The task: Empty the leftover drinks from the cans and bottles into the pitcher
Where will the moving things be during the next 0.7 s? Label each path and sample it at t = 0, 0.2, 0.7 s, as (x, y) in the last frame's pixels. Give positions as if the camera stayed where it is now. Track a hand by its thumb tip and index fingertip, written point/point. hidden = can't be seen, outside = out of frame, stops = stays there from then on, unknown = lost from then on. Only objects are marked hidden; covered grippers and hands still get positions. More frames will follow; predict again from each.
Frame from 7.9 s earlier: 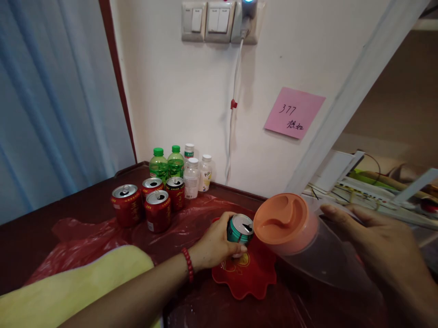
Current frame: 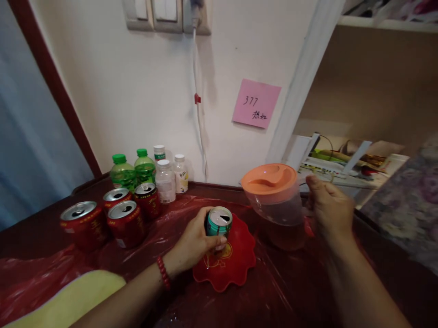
clear pitcher with orange lid: (276, 204) (273, 200) (265, 195)
right hand: (308, 175)/(310, 196) (309, 177)/(308, 198) (301, 185)/(296, 203)

